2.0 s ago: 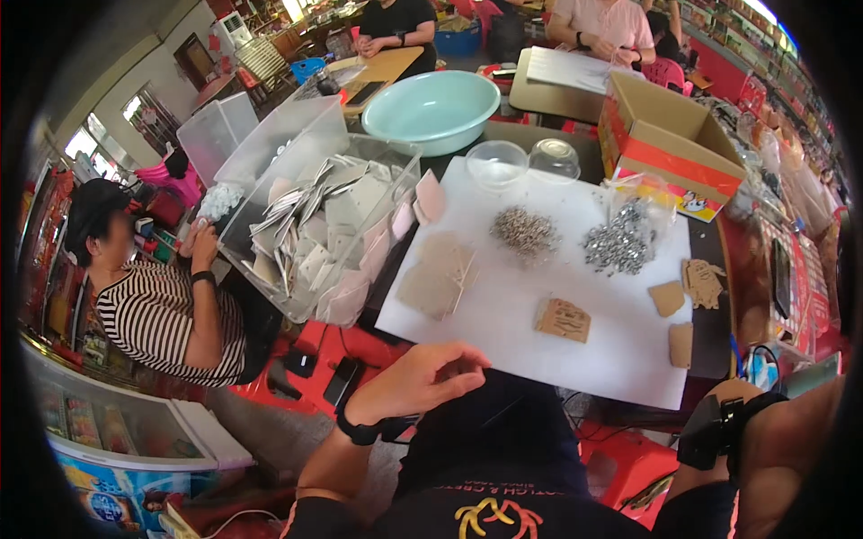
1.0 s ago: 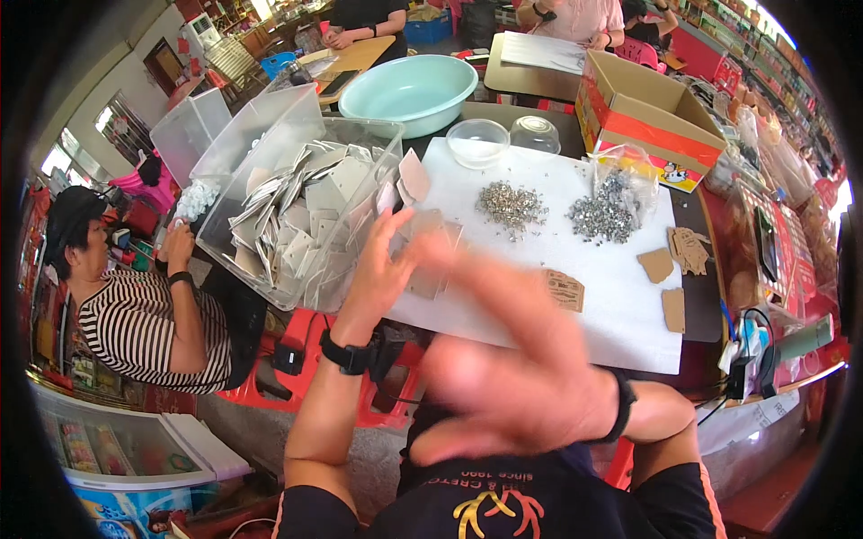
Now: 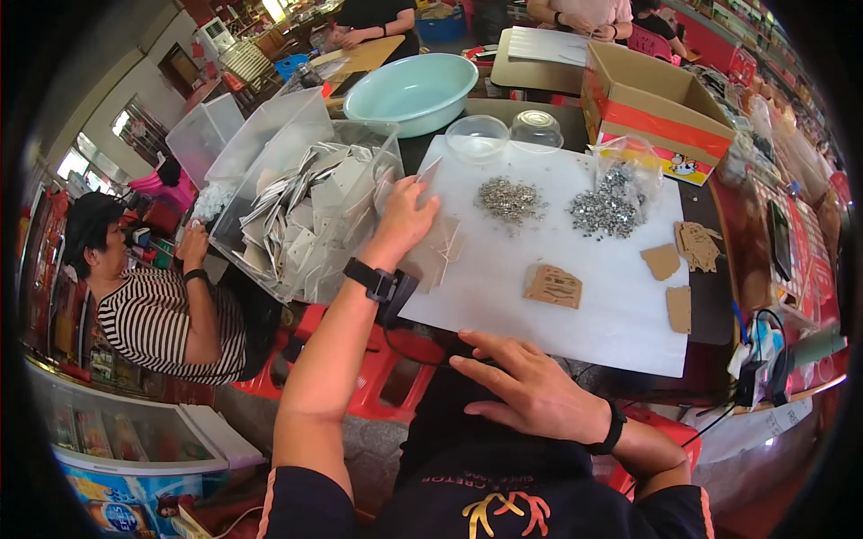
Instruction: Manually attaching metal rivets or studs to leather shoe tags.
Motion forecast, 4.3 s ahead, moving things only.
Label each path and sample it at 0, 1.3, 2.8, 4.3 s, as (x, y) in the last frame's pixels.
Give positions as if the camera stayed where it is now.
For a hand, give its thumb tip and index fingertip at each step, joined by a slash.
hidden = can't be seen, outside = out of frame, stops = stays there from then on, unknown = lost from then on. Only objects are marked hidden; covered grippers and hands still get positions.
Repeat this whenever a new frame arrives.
brown printed leather tag: (553, 286) (553, 286) (553, 286) (547, 265)
pale pink leather tag: (427, 175) (385, 199) stops
grey-beige backing tag: (442, 240) (442, 240) (539, 311) (531, 252)
left hand: (437, 200)/(423, 185) (406, 269)/(395, 238) (520, 316)/(528, 288) (526, 282)/(534, 265)
right hand: (476, 411)/(460, 360) (471, 336)/(464, 307) (569, 325)/(574, 315) (568, 271)/(560, 261)

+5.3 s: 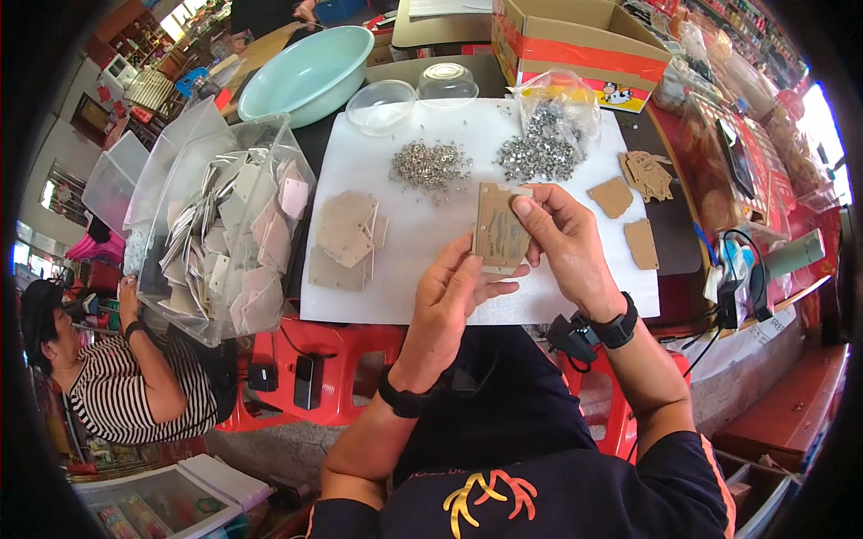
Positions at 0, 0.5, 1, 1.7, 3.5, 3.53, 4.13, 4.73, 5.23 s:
brown printed leather tag: (502, 230) (499, 229) (487, 225) (473, 244) (504, 229) stops
grey-beige backing tag: (484, 222) (490, 211) (478, 208) (440, 229) (464, 221) stops
left hand: (473, 254)/(499, 232) (482, 258)/(488, 229) (464, 255)/(473, 234) (449, 238)/(448, 222) (452, 230)/(471, 225) (454, 231)/(474, 226) (456, 227)/(480, 219) (477, 222)/(491, 214) (481, 217)/(495, 211)
right hand: (519, 202)/(510, 204) (521, 211)/(518, 204) (508, 227)/(501, 227) (495, 248)/(488, 252) (530, 226)/(526, 218) (527, 226)/(527, 213) (521, 235)/(532, 201) (521, 237)/(530, 206) (523, 230)/(520, 218)

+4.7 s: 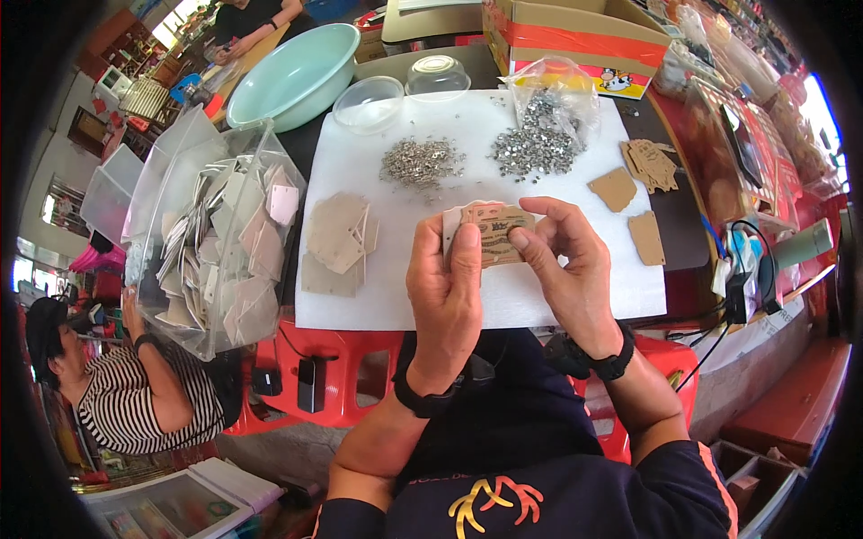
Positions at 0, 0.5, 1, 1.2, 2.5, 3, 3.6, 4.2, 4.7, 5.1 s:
brown printed leather tag: (495, 234) (497, 236) (476, 280) (445, 286) (440, 286) (458, 278) (463, 276) (464, 277) (470, 271) (487, 278)
grey-beige backing tag: (453, 224) (454, 220) (439, 265) (403, 273) (403, 273) (420, 263) (425, 259) (426, 257) (433, 254) (453, 257)
small silver rivet: hidden hidden hidden hidden hidden hidden hidden (497, 201) (486, 217) (474, 233)
left hand: (465, 226)/(481, 215) (469, 220)/(485, 212) (450, 270)/(460, 262) (413, 276)/(422, 269) (412, 276)/(421, 270) (433, 266)/(440, 259) (438, 263)/(447, 257) (436, 261)/(447, 255) (448, 257)/(456, 252) (469, 260)/(471, 231)
right hand: (516, 237)/(525, 204) (517, 230)/(515, 216) (501, 256)/(490, 279) (486, 243)/(486, 256) (499, 188)/(502, 184) (488, 179)/(491, 190) (501, 200)/(507, 199) (509, 208)/(505, 204) (517, 206)/(518, 201) (483, 237)/(485, 243)

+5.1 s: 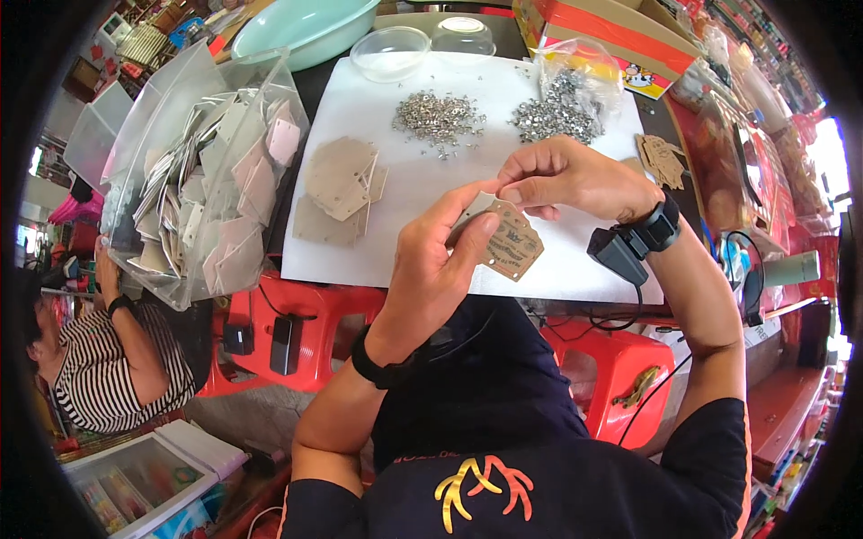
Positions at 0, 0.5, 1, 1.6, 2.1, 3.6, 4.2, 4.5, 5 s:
brown printed leather tag: (508, 240) (520, 255) (519, 252) (514, 249) (513, 256) (505, 235) (499, 234) (496, 230) (493, 225)
grey-beige backing tag: (475, 213) (493, 223) (493, 220) (488, 218) (490, 222) (483, 197) (484, 193) (481, 190) (477, 184)
small silver rivet: (498, 193) (508, 201) (508, 202) (505, 201) (511, 208) hidden hidden hidden hidden
left hand: (493, 218)/(497, 189) (509, 232)/(509, 188) (506, 231)/(508, 188) (500, 233)/(501, 189) (494, 244)/(494, 183) (486, 217)/(471, 211) (481, 213)/(467, 205) (478, 209)/(460, 198) (479, 200)/(455, 194)
right hand: (508, 197)/(506, 205) (515, 210)/(509, 218) (519, 210)/(506, 214) (516, 207)/(507, 215) (522, 213)/(516, 219) (510, 200)/(497, 194) (525, 202)/(499, 200) (524, 199)/(498, 197) (513, 207)/(496, 189)

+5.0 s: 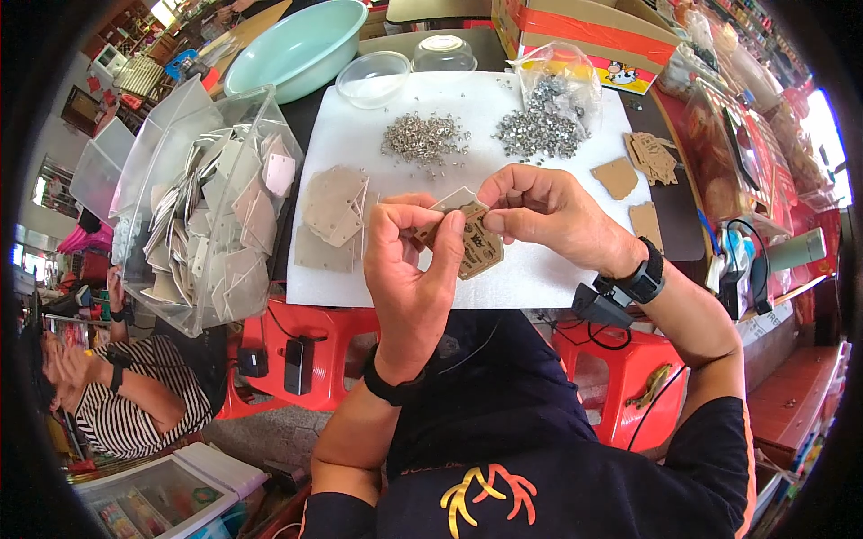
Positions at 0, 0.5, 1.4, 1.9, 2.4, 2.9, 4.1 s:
grey-beige backing tag: (456, 205) (443, 212) (440, 212) (443, 218) (442, 222) (436, 221) (423, 219)
left hand: (458, 220)/(434, 217) (454, 216)/(457, 209) (462, 222)/(450, 206) (463, 227)/(453, 213) (464, 234)/(452, 216) (457, 233)/(449, 215) (440, 219)/(441, 204)
right hand: (494, 223)/(476, 207) (485, 224)/(469, 208) (483, 199)/(467, 209) (478, 198)/(469, 215) (479, 208)/(467, 218) (476, 208)/(455, 217) (467, 197)/(454, 198)

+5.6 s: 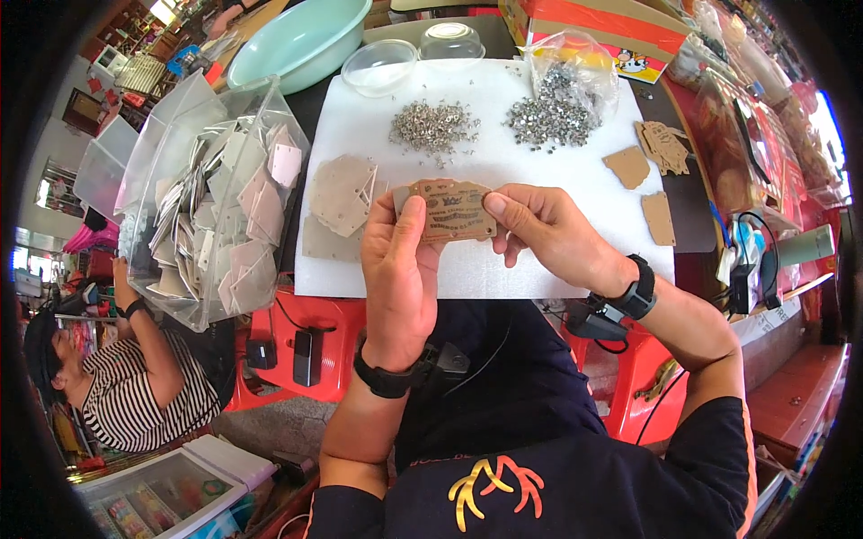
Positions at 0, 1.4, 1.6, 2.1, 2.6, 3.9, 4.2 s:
brown printed leather tag: (450, 212) (470, 262) (485, 257) (483, 251) (477, 231) stops
grey-beige backing tag: (403, 199) (427, 243) (445, 238) (443, 233) (440, 218) (452, 221) (452, 222)
small silver rivet: hidden hidden hidden hidden (531, 182) (472, 209) hidden
left hand: (412, 199)/(423, 189) (437, 250)/(439, 238) (454, 247)/(457, 233) (454, 240)/(459, 228) (454, 221)/(453, 211) (465, 222)/(462, 213) (465, 226)/(461, 215)
right hand: (490, 198)/(475, 226) (570, 133)/(573, 130) (554, 148)/(554, 144) (538, 158)/(541, 155) (535, 185)/(540, 181) (491, 218)/(492, 208) (492, 204)/(496, 184)

